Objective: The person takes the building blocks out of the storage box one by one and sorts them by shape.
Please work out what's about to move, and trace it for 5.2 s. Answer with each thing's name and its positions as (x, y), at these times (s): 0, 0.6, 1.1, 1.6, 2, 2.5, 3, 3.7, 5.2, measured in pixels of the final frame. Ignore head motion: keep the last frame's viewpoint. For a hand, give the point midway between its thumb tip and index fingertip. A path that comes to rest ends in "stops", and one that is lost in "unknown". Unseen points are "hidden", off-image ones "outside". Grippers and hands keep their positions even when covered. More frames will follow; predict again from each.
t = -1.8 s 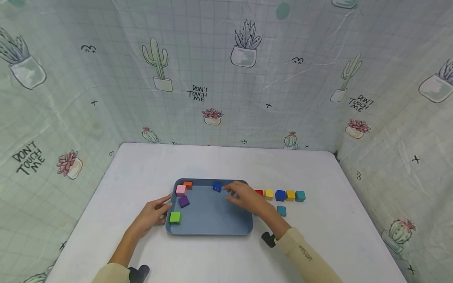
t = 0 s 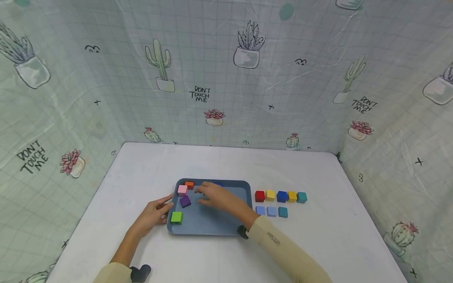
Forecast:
purple square block: (185, 201) (185, 201) (185, 201) (185, 201) (184, 203) (184, 204) (185, 204) (194, 198) (214, 192)
right hand: (195, 199) (190, 201) (188, 204) (186, 204) (184, 206) (184, 207) (186, 205) (195, 198) (215, 194)

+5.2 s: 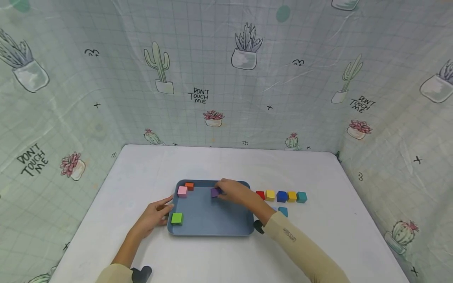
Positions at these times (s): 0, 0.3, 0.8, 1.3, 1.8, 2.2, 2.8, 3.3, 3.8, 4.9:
purple square block: (214, 193) (219, 193) (228, 193) (233, 194) (241, 196) (246, 195) (255, 194) (255, 196) (259, 195) (264, 195)
right hand: (215, 195) (219, 195) (228, 194) (234, 195) (242, 197) (246, 197) (255, 197) (255, 198) (259, 197) (265, 198)

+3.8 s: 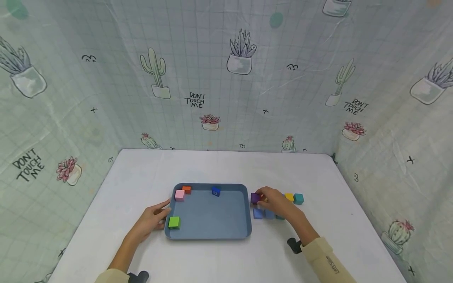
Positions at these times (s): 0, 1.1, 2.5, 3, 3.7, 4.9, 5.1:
purple square block: (256, 198) (260, 198) (287, 204) (292, 213) stops
right hand: (255, 200) (261, 201) (288, 207) (293, 215) (292, 214) (285, 206) (278, 203)

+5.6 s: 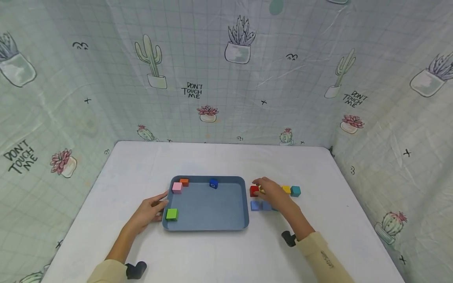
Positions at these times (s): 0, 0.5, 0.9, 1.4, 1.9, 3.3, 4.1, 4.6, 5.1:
dark blue block: (214, 183) (214, 183) (214, 183) (214, 183) (213, 184) (212, 196) (213, 195) (215, 192) (219, 191)
right hand: (252, 190) (229, 188) (223, 187) (218, 185) (213, 185) (211, 197) (213, 196) (215, 194) (219, 193)

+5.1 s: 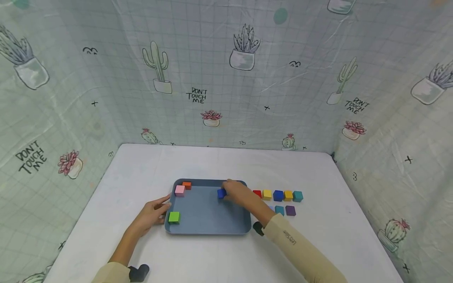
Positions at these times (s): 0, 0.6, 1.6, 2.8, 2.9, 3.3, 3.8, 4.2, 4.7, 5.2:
dark blue block: (222, 194) (225, 194) (239, 195) (250, 195) (252, 195) (254, 195) (257, 196) (258, 197) (263, 196) (276, 197)
right hand: (222, 196) (226, 196) (240, 197) (250, 198) (251, 198) (252, 199) (256, 199) (258, 200) (263, 199) (277, 200)

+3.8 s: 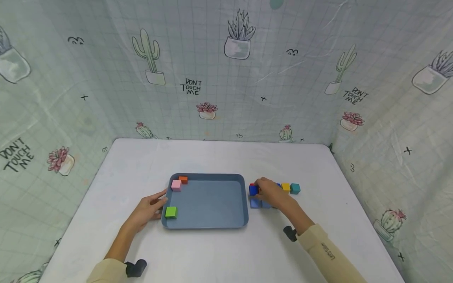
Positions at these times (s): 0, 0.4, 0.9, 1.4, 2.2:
dark blue block: (253, 190) (255, 190) (260, 190) (273, 191) (298, 197)
right hand: (253, 193) (255, 194) (259, 193) (273, 193) (298, 200)

